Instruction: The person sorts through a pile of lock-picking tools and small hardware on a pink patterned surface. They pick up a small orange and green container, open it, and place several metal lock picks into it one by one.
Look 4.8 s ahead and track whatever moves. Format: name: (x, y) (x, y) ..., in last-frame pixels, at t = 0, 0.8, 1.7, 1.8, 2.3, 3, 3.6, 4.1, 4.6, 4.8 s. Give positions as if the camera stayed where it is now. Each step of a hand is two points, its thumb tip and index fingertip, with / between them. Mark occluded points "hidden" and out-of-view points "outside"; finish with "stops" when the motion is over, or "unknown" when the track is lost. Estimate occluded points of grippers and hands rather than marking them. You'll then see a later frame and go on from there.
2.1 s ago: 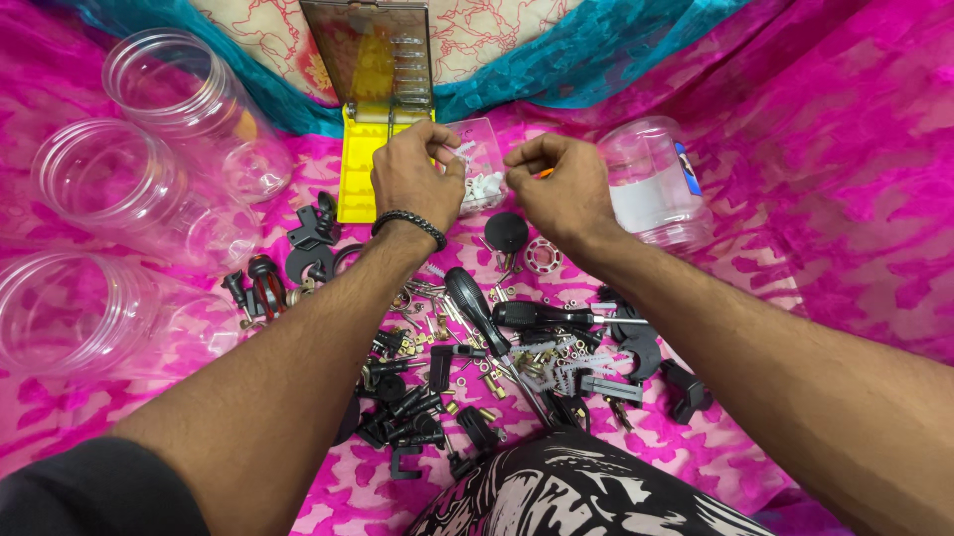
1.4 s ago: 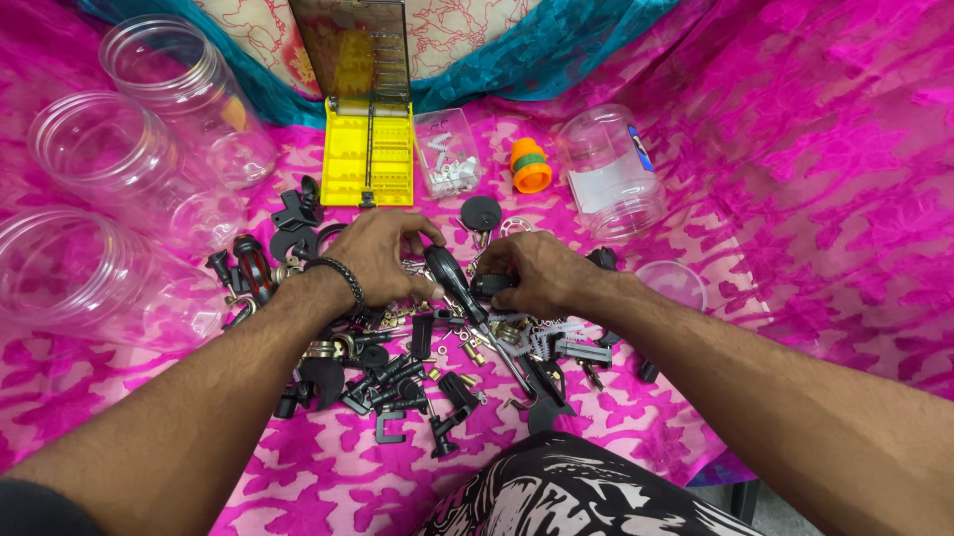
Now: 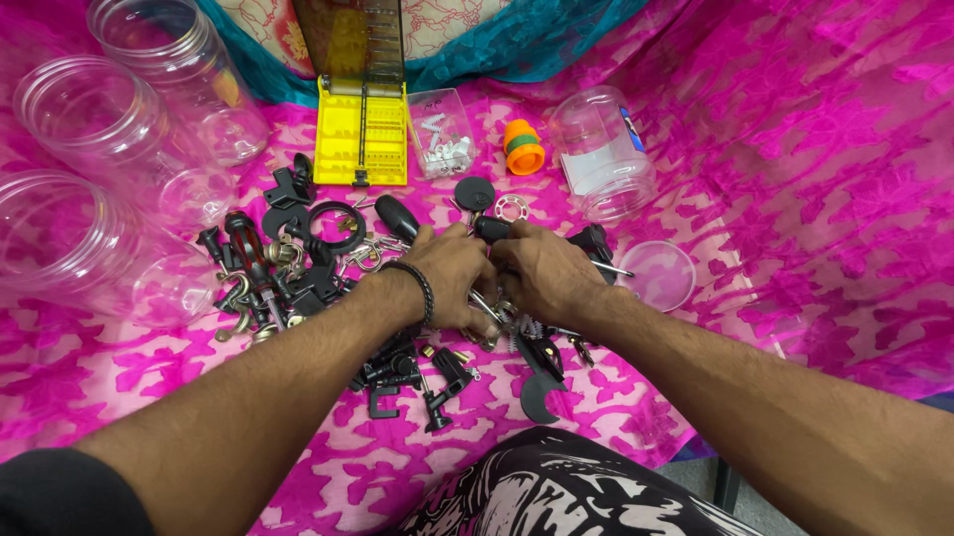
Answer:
black-handled screwdriver: (510, 232) (557, 239) stops
left hand: (478, 331)/(476, 305) (477, 323)/(475, 316) (500, 273)/(504, 263) (502, 269)/(498, 263) (487, 261)/(488, 250) (445, 143)/(433, 131) (403, 111)/(410, 99) (486, 274)/(493, 268) (518, 340)/(525, 321) (510, 361)/(519, 326)
right hand: (506, 280)/(492, 257) (520, 293)/(510, 278) (537, 291)/(540, 294) (528, 319)/(530, 314) (515, 309)/(538, 310) (487, 148)/(493, 139) (493, 95)/(488, 76) (520, 252)/(515, 244) (563, 309)/(551, 291) (556, 314)/(550, 290)

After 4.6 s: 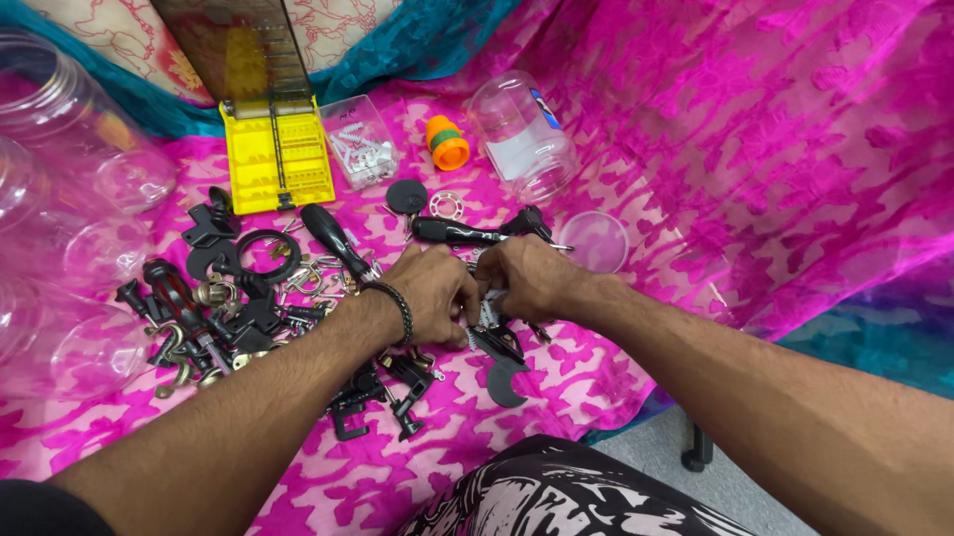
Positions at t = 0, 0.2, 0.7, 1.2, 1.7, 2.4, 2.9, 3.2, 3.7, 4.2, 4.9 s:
few white wall plugs: hidden hidden hidden (411, 275) hidden hidden (342, 158) (331, 119) hidden hidden hidden
few white wall plugs: hidden hidden hidden hidden hidden hidden (420, 164) (356, 117) hidden hidden hidden
left hand: (461, 344)/(466, 323) (456, 367)/(460, 329) (433, 334)/(424, 316) (428, 275)/(433, 273) (454, 315)/(452, 298) (440, 246)/(426, 248) (313, 134)/(355, 135) (273, 80)/(302, 78) (299, 95)/(315, 66) (333, 139)/(340, 124) (343, 144)/(345, 127)
right hand: (503, 305)/(490, 287) (496, 310)/(487, 287) (476, 280)/(467, 273) (466, 318)/(480, 306) (469, 311)/(499, 292) (473, 242)/(481, 258) (404, 143)/(400, 151) (372, 56)/(364, 79) (426, 98)/(416, 97) (463, 185)/(453, 196) (441, 191)/(430, 203)

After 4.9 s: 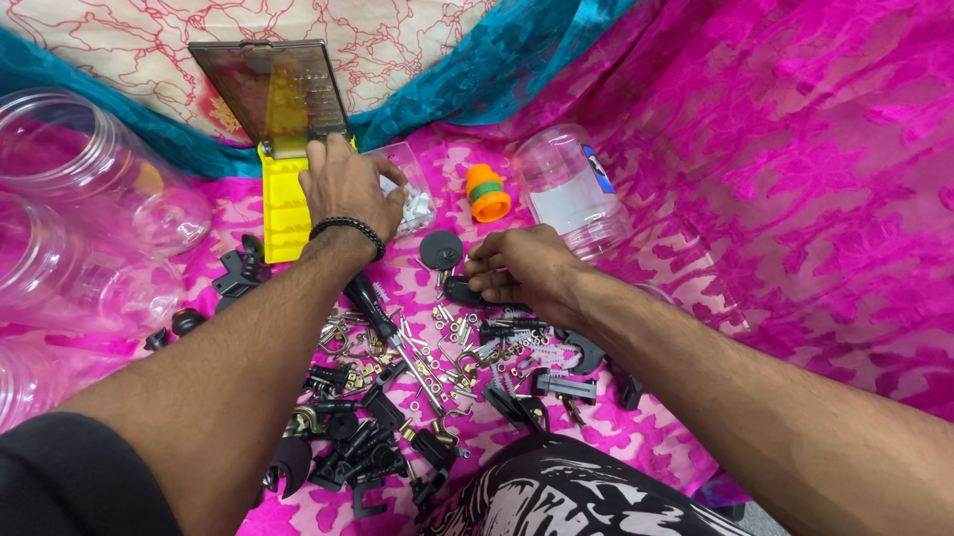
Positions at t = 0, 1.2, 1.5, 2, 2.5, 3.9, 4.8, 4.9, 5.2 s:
few white wall plugs: hidden hidden hidden hidden hidden (462, 272) (438, 284) (435, 277) (400, 214)
few white wall plugs: hidden hidden hidden hidden hidden hidden (495, 276) (481, 267) (450, 213)
left hand: (395, 201)/(399, 188) (481, 335)/(474, 323) (471, 322)/(471, 321) (464, 285)/(463, 290) (453, 274)/(455, 289) (455, 265)/(460, 275) (436, 265)/(444, 265) (434, 261)/(441, 256) (379, 198)/(389, 193)
right hand: (481, 248)/(470, 258) (525, 321)/(510, 314) (523, 333)/(521, 321) (508, 284)/(505, 300) (510, 299)/(501, 294) (515, 289)/(519, 279) (493, 253)/(481, 264) (485, 245)/(467, 248) (454, 183)/(440, 192)

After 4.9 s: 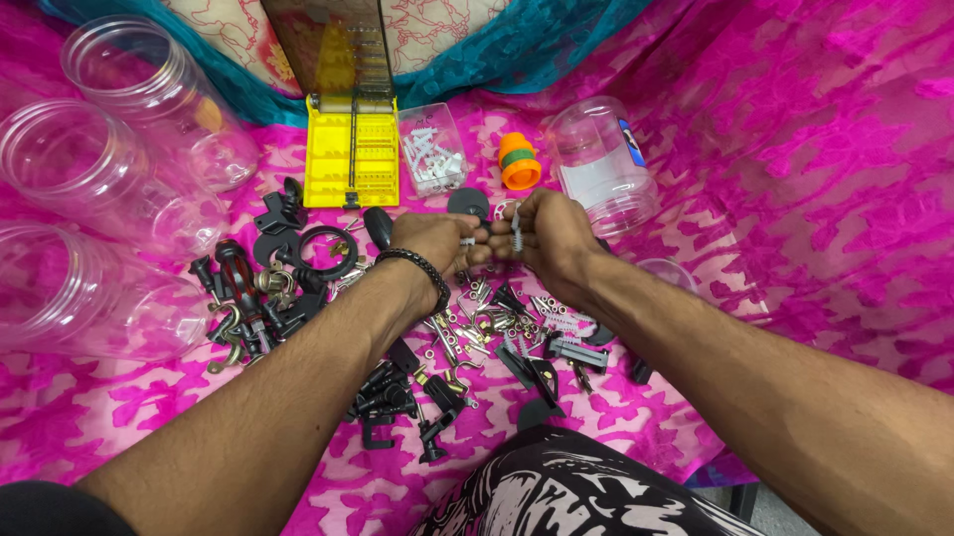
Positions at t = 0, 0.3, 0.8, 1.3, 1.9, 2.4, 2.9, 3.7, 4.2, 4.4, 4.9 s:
few white wall plugs: (467, 241) (435, 173) hidden hidden hidden hidden hidden hidden hidden hidden hidden
few white wall plugs: (516, 234) (489, 175) hidden hidden hidden hidden hidden hidden hidden hidden hidden
left hand: (466, 224)/(474, 220) (415, 154)/(425, 150) (385, 83)/(398, 87) (389, 162)/(401, 164) (413, 238)/(412, 222) (455, 235)/(446, 230) (496, 261)/(483, 262) (430, 134)/(420, 124) (442, 176)/(444, 160) (485, 233)/(487, 219) (515, 303)/(524, 295)
right hand: (522, 211)/(503, 213) (496, 142)/(480, 152) (476, 52)/(455, 103) (451, 199)/(441, 201) (531, 298)/(521, 288) (526, 332)/(528, 322) (530, 333)/(538, 310) (469, 135)/(468, 138) (506, 171)/(500, 166) (514, 209)/(518, 213) (567, 285)/(559, 279)

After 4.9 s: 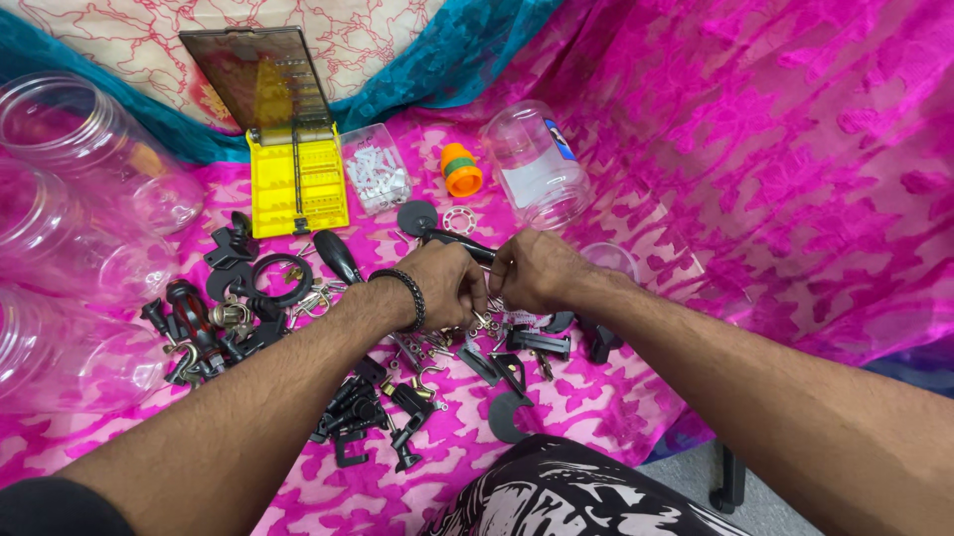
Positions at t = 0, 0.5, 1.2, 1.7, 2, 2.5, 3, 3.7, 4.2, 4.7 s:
black-handled screwdriver: (477, 253) (477, 253) (477, 253) (477, 253) (477, 253) (477, 253) (450, 246) (448, 263) (423, 258) (449, 258)
few white wall plugs: hidden hidden (456, 322) (411, 223) hidden hidden hidden hidden hidden hidden
left hand: (463, 320)/(471, 311) (459, 344)/(471, 335) (455, 330)/(453, 316) (407, 236)/(410, 234) (353, 179)/(352, 175) (321, 202)/(329, 195) (434, 278)/(439, 245) (439, 289)/(438, 251) (400, 278)/(398, 252) (442, 275)/(455, 244)
right hand: (512, 295)/(504, 289) (516, 305)/(504, 307) (497, 311)/(507, 292) (440, 238)/(451, 254) (391, 170)/(366, 178) (407, 195)/(396, 204) (474, 259)/(475, 231) (474, 292)/(467, 244) (462, 277)/(466, 240) (528, 266)/(520, 259)

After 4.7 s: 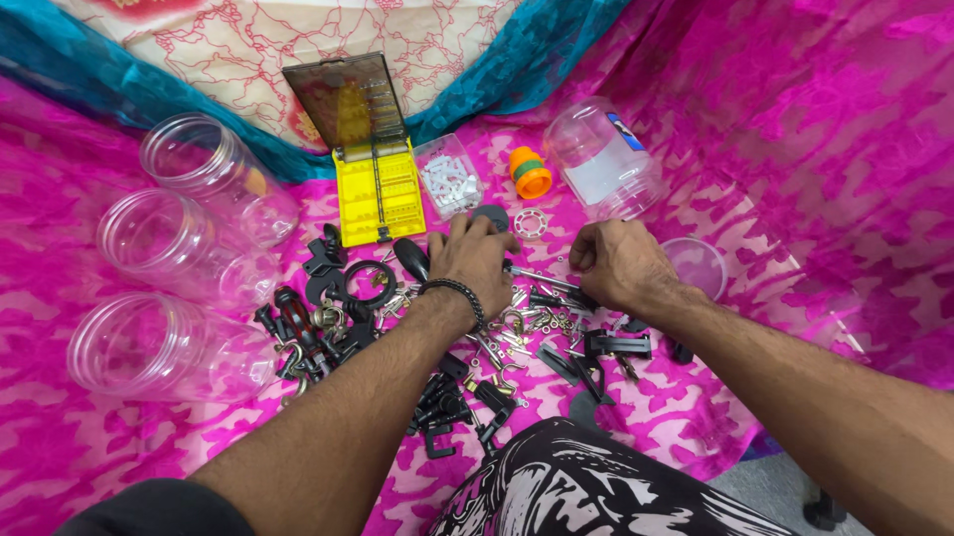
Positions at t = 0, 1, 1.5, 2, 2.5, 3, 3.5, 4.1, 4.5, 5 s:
black-handled screwdriver: (511, 270) (480, 266) stops
bunch of grey-white wall plugs: hidden hidden (570, 299) (568, 292) (565, 284) (563, 277) (559, 266) (529, 256) (508, 250) (483, 241)
bunch of grey-white wall plugs: hidden hidden hidden (629, 263) hidden hidden hidden hidden hidden (554, 236)
left hand: (503, 282)/(516, 251) (566, 308)/(574, 300) (563, 313)/(585, 297) (552, 321)/(562, 317) (555, 280)/(541, 299) (575, 257)/(581, 275) (554, 255)/(577, 264) (578, 280)/(574, 269) (579, 264)/(566, 260) (480, 220)/(506, 225)
right hand: (590, 273)/(581, 265) (630, 337)/(626, 324) (621, 333)/(622, 325) (626, 254)/(631, 257) (612, 304)/(613, 301) (611, 308)/(617, 301) (617, 267)/(607, 272) (595, 292)/(602, 282) (590, 287)/(611, 292) (558, 209)/(537, 217)

